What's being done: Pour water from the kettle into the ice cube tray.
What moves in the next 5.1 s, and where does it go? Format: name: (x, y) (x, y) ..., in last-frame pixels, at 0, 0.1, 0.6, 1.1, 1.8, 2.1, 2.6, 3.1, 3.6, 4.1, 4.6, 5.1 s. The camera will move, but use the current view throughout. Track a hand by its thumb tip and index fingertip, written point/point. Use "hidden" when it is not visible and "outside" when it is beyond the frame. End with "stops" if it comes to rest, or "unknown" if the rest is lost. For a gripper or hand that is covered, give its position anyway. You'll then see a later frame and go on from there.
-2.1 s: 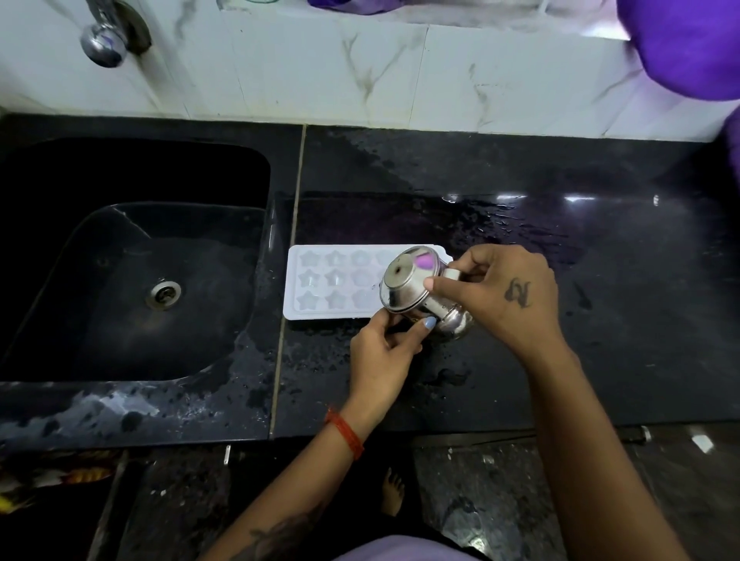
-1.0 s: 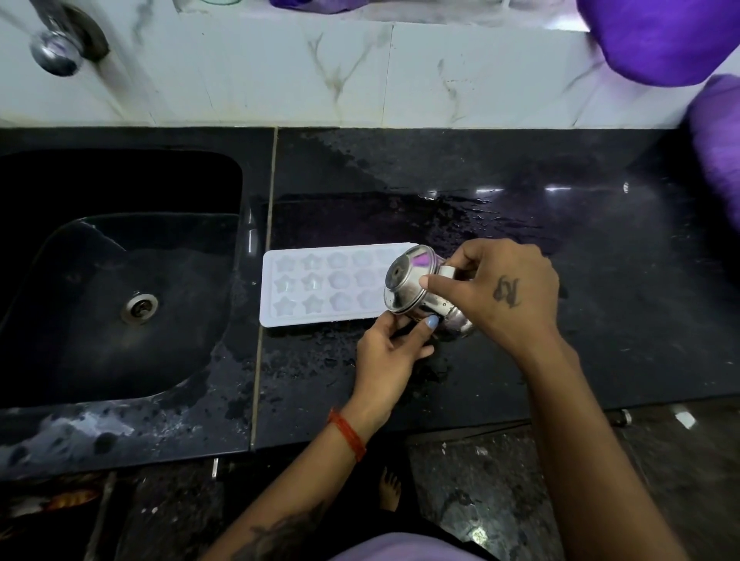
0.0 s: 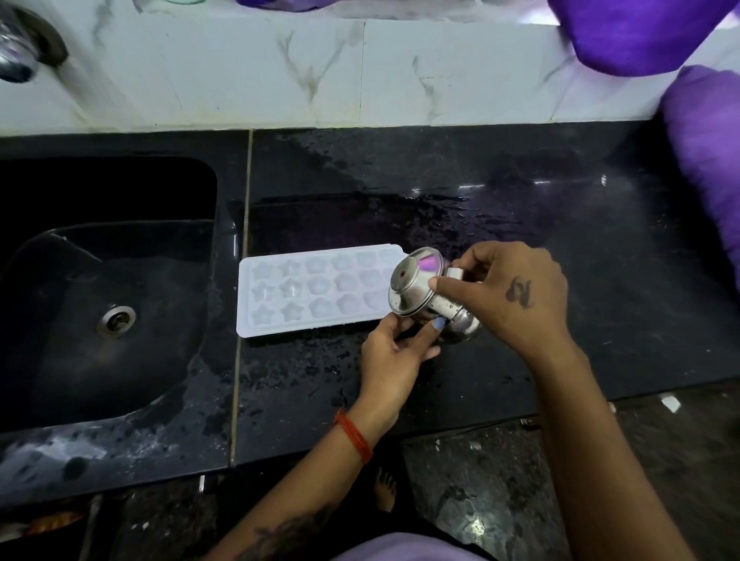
small steel kettle: (432, 295) (434, 295) (436, 293) (454, 290) (459, 290) (462, 288) (438, 267) (334, 216) (267, 147) (264, 124) (268, 134) (268, 137)
left hand: (437, 323)/(429, 311) (437, 322)/(432, 311) (443, 319)/(435, 309) (460, 316)/(446, 306) (463, 318)/(458, 306) (468, 317)/(460, 304) (455, 292)/(421, 267) (342, 240)/(304, 208) (275, 170)/(236, 140) (272, 144)/(234, 117) (276, 151)/(238, 126) (275, 155)/(237, 127)
right hand: (429, 273)/(454, 279) (428, 272)/(452, 278) (436, 271)/(460, 276) (459, 272)/(484, 282) (458, 266)/(479, 271) (464, 267)/(483, 272) (453, 252)/(468, 259) (350, 197)/(364, 204) (286, 130)/(295, 133) (286, 113)/(290, 111) (292, 129)/(294, 126) (298, 134)/(313, 116)

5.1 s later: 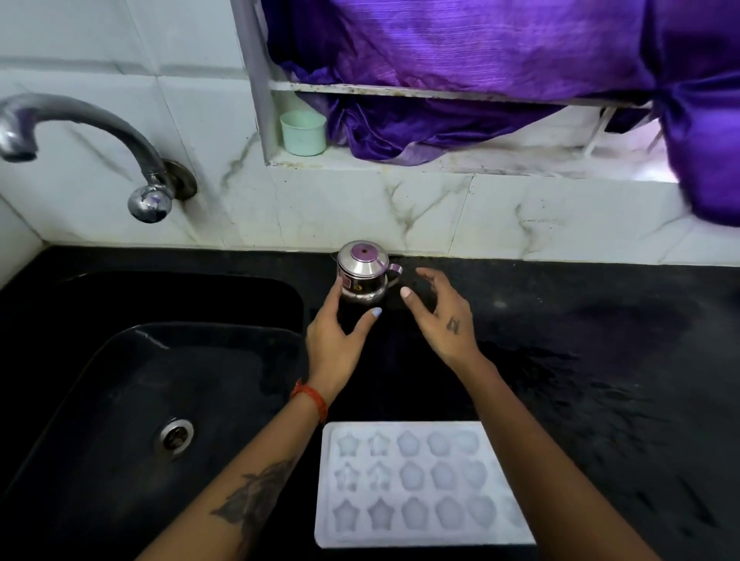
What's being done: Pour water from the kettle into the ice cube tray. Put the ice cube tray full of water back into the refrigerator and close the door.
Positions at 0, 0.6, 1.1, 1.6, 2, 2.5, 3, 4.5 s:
white ice cube tray: (422, 482) (422, 482) (421, 473) (405, 477) (322, 514) outside hidden hidden
left hand: (376, 310)/(340, 275) (376, 465)/(321, 405) (329, 505)/(330, 480) (303, 526)/(307, 491) outside outside unknown
right hand: (404, 290)/(417, 268) (471, 441)/(493, 389) (514, 491)/(532, 451) (496, 487)/(507, 445) (423, 485)/(418, 448) outside outside unknown

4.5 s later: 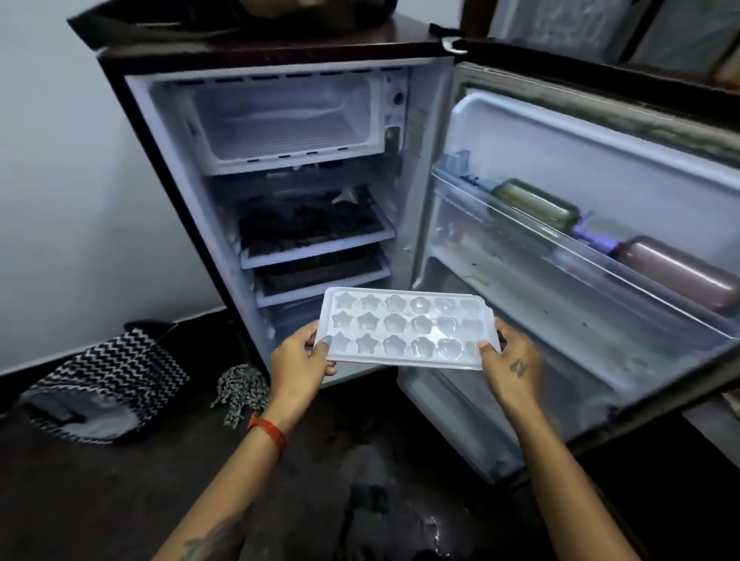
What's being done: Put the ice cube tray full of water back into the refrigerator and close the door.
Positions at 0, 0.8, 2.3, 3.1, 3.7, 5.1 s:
white ice cube tray: (406, 329) (324, 222) (296, 132) stops
left hand: (323, 337)/(326, 319) (260, 238)/(258, 231) (246, 138)/(252, 143) (285, 160)/(268, 149) (321, 207)/(301, 192) (685, 466)/(601, 401)
right hand: (481, 346)/(478, 325) (381, 218)/(378, 208) (341, 128)/(346, 135) (339, 131)/(347, 126) (358, 186)/(367, 171) (732, 468)/(688, 395)

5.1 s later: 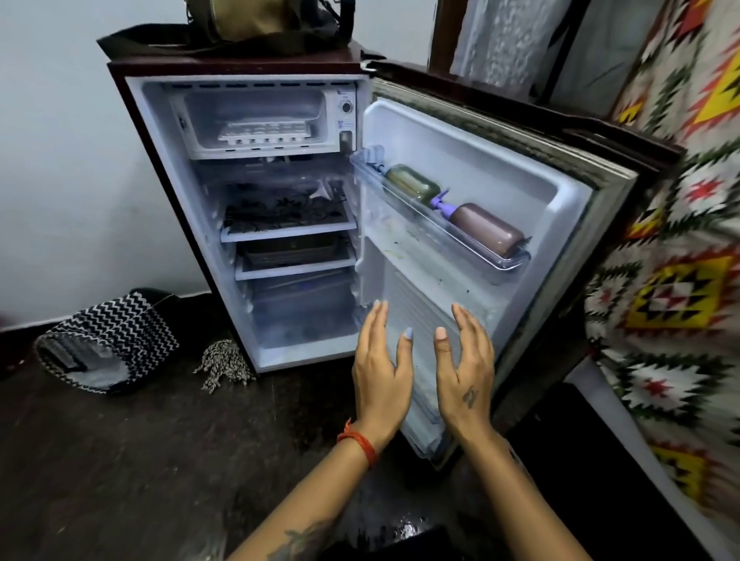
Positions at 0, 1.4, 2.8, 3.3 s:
maroon refrigerator door: (474, 260) (489, 254) (237, 198) (246, 173)
left hand: (410, 328)/(385, 298) (496, 289)/(458, 252) (201, 248)/(159, 218) (173, 199)/(131, 176)
right hand: (439, 330)/(452, 301) (560, 271)/(593, 258) (223, 229)/(227, 220) (194, 195)/(205, 170)

